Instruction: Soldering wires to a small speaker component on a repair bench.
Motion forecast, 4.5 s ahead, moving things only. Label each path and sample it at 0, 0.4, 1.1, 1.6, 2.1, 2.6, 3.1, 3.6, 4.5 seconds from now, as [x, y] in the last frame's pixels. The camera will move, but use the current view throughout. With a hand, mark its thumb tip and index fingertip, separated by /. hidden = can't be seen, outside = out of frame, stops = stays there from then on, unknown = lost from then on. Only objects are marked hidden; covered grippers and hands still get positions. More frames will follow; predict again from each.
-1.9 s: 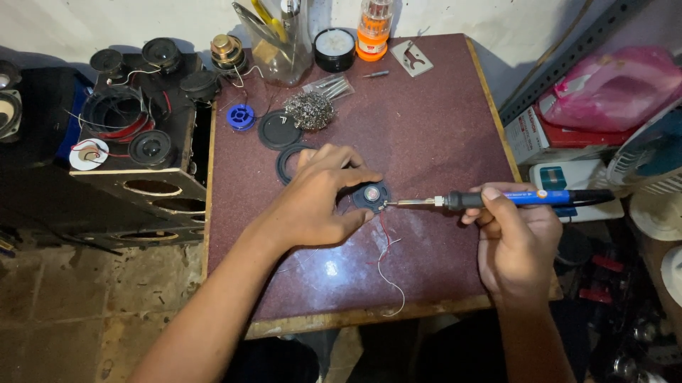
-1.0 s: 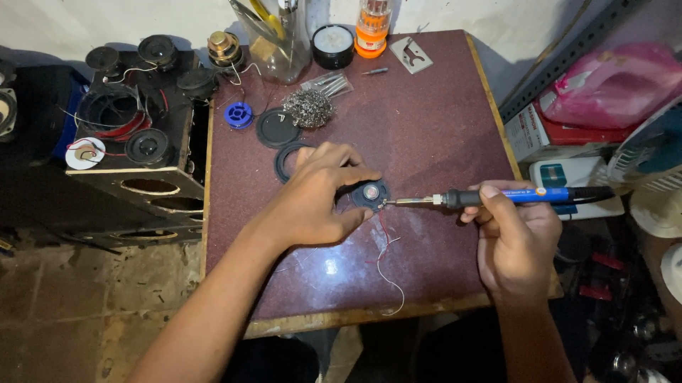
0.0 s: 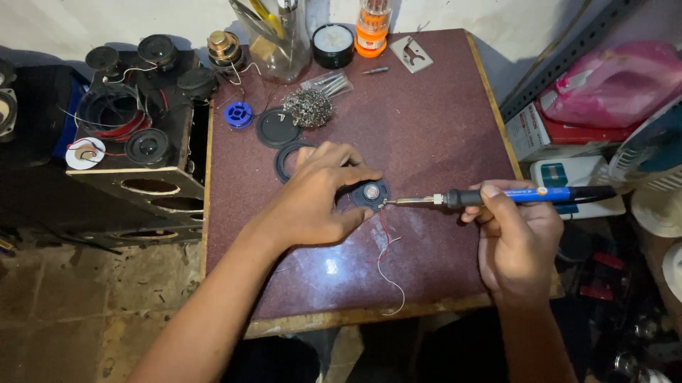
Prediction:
left hand: [371, 217]/[381, 178] [370, 218]/[381, 178] [370, 218]/[381, 178] [370, 218]/[382, 178] [371, 219]/[382, 178] [371, 218]/[382, 178] [372, 218]/[382, 177] [359, 211]/[385, 181] [377, 198]/[383, 181]

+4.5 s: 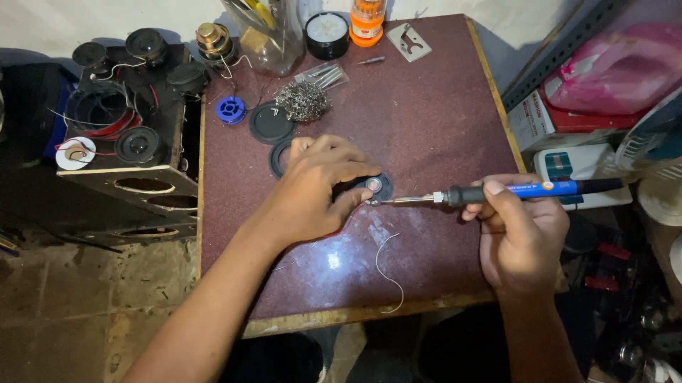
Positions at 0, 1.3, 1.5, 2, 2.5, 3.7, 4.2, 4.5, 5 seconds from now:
blue soldering iron: [490, 194] [482, 191] [488, 192] [499, 186] [497, 183] [512, 171] [492, 189] [478, 195] [456, 206]
thin dark wire: hidden hidden hidden [287, 264] [283, 270] [369, 230] [407, 251] [407, 237] [417, 258]
left hand: [373, 193]/[380, 176] [372, 195]/[381, 175] [372, 191]/[381, 173] [316, 152]/[323, 142] [268, 275]/[264, 264] [320, 258]/[324, 260] [350, 281]/[358, 287] [370, 286]/[365, 240] [405, 272]/[413, 270]
right hand: [491, 183]/[486, 184] [479, 183]/[475, 184] [490, 182]/[486, 183] [511, 178]/[510, 176] [512, 175]/[511, 176] [520, 200]/[521, 168] [466, 227]/[474, 210] [456, 234]/[463, 215] [438, 246]/[439, 227]

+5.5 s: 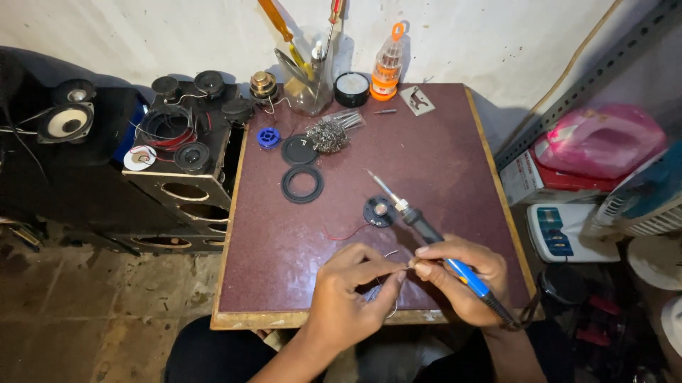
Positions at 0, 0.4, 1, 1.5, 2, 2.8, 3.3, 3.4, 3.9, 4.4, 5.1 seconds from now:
blue soldering iron: [433, 236] [480, 218] [466, 233] [466, 236] [464, 238] [463, 238] [462, 238] [462, 238] stops
thin dark wire: [392, 274] [356, 255] [347, 253] stops
left hand: [400, 272]/[406, 269] [370, 251]/[369, 239] [356, 241]/[356, 236] stops
right hand: [418, 268]/[420, 255] [495, 236]/[493, 202] [487, 225]/[469, 230] [479, 237]/[462, 231] [474, 242]/[461, 231] [472, 241]/[459, 231] [472, 241]/[459, 231] [472, 242]/[459, 231] [472, 242]/[459, 231] [470, 242]/[459, 230] [466, 242]/[454, 230]

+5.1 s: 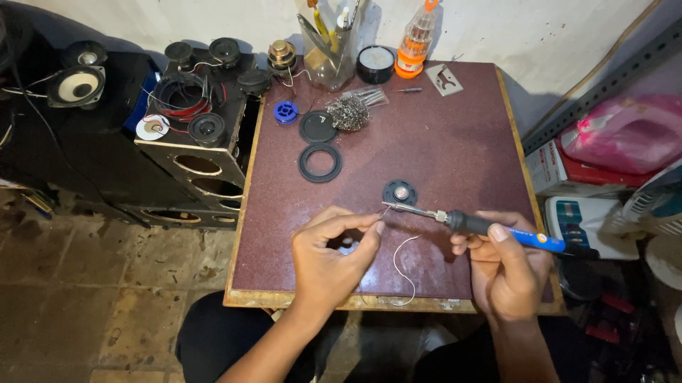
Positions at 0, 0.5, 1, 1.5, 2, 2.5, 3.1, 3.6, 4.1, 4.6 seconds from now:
blue soldering iron: [484, 227] [483, 227] [488, 225] [486, 226] [487, 227] [474, 213] [476, 216] [486, 211] [483, 207] [480, 207]
right hand: [494, 232]/[481, 218] [493, 232]/[480, 218] [499, 229]/[485, 218] [498, 230]/[484, 218] [497, 230]/[483, 219] [482, 227]/[492, 210] [477, 226]/[481, 209] [490, 224]/[503, 214] [539, 224]/[505, 207] [526, 225]/[504, 211]

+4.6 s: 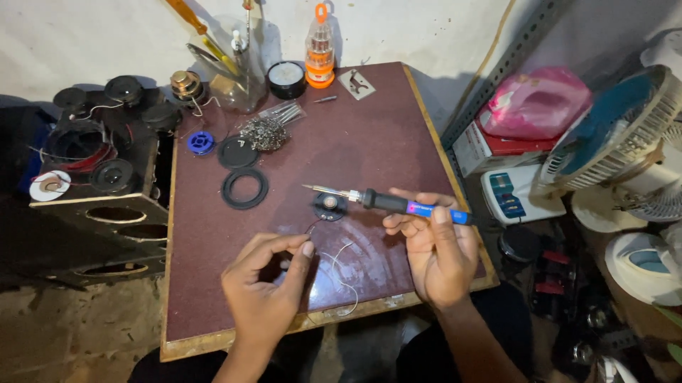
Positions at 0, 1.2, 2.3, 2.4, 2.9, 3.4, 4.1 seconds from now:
blue soldering iron: [396, 203] [412, 213] stops

